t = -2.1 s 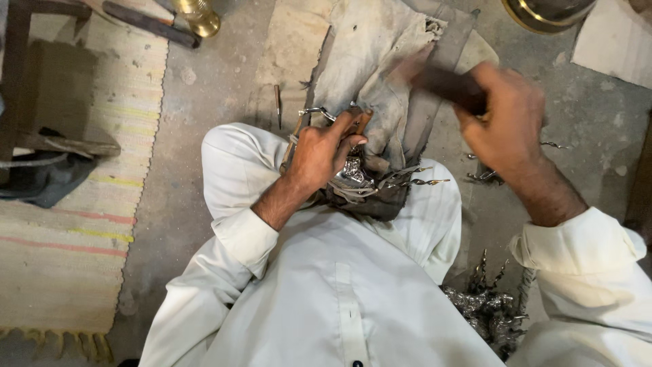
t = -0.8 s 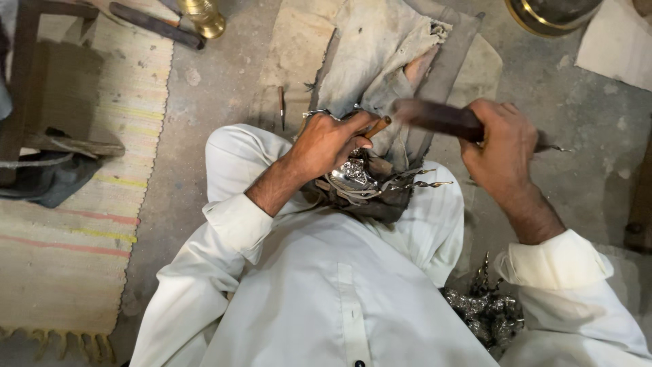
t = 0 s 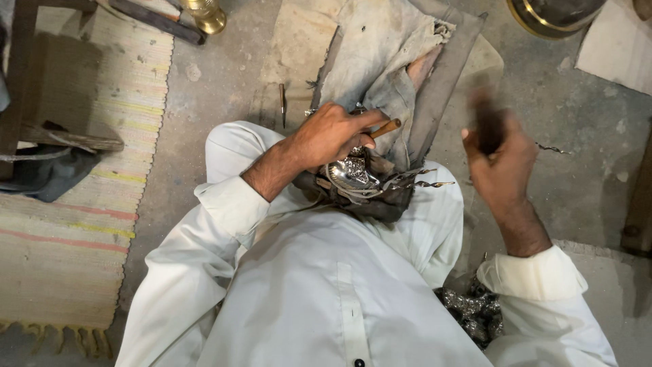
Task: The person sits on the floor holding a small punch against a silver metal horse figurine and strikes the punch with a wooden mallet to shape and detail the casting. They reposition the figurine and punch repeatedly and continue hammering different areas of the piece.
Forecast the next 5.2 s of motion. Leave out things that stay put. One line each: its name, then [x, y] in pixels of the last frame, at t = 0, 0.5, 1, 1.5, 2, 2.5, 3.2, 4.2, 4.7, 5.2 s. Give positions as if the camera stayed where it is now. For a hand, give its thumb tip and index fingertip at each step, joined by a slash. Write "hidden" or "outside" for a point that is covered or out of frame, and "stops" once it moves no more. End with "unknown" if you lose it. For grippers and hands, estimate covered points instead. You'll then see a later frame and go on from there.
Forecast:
dark wooden mallet stick: [488, 124] [475, 135] [466, 147] [466, 147] [486, 147] [481, 150] [474, 150] [478, 147] [450, 134] [450, 137]
small brown-handled punch: [379, 133] [381, 133] [381, 134] [384, 135] [386, 137] [387, 138] [380, 132] [350, 101] [384, 117] [387, 125]
left hand: [369, 143]/[382, 121] [371, 144]/[383, 120] [374, 147]/[385, 123] [373, 148]/[389, 127] [373, 149]/[393, 128] [375, 149]/[396, 128] [375, 148]/[387, 122] [356, 124]/[352, 96] [377, 135]/[389, 105] [376, 141]/[396, 112]
right hand: [462, 138]/[478, 125] [466, 139]/[480, 134] [466, 153]/[473, 140] [465, 155]/[475, 144] [469, 155]/[479, 146] [467, 161]/[481, 150] [479, 160]/[488, 151] [461, 163]/[459, 146] [434, 160]/[441, 143] [435, 148]/[446, 137]

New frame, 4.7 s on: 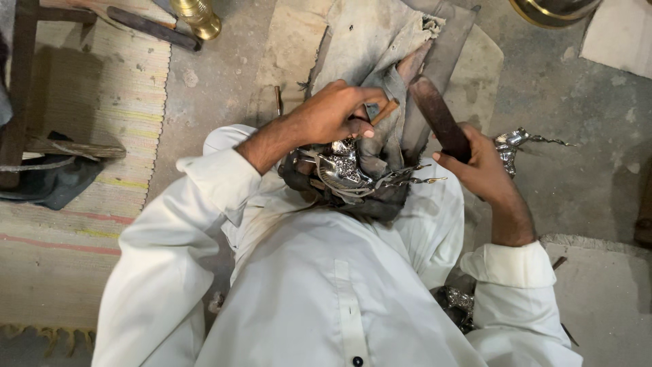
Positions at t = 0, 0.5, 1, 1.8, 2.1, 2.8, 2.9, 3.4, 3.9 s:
dark wooden mallet stick: [449, 131] [449, 133] [449, 136] [441, 149] [444, 149] [445, 146] [484, 141] [478, 144] [445, 153]
small brown-handled punch: [380, 115] [384, 123] [386, 125] [386, 130] [387, 131] [387, 128] [390, 128] stops
left hand: [373, 134]/[384, 103] [373, 140]/[392, 110] [373, 142]/[392, 118] [371, 144]/[395, 122] [372, 146]/[395, 124] [374, 143]/[397, 122] [375, 144]/[398, 123] stops
right hand: [434, 157]/[440, 140] [435, 145]/[446, 133] [438, 150]/[450, 140] [438, 155]/[449, 148] [439, 159]/[449, 148] [440, 156]/[451, 148] [445, 155]/[457, 143] [444, 151]/[461, 145] [445, 163]/[456, 154]

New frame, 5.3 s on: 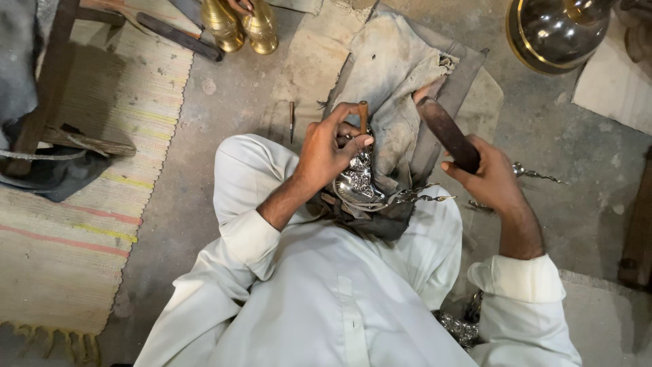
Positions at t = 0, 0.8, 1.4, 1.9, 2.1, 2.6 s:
dark wooden mallet stick: [455, 143] [435, 121] [468, 91] [497, 72] [494, 79] [492, 83]
left hand: [371, 141]/[361, 110] [366, 141]/[348, 121] stops
right hand: [443, 169]/[452, 156] [430, 144]/[443, 126] [450, 101]/[434, 79] [464, 89]/[455, 69] [468, 98]/[456, 68] [470, 92]/[459, 70]

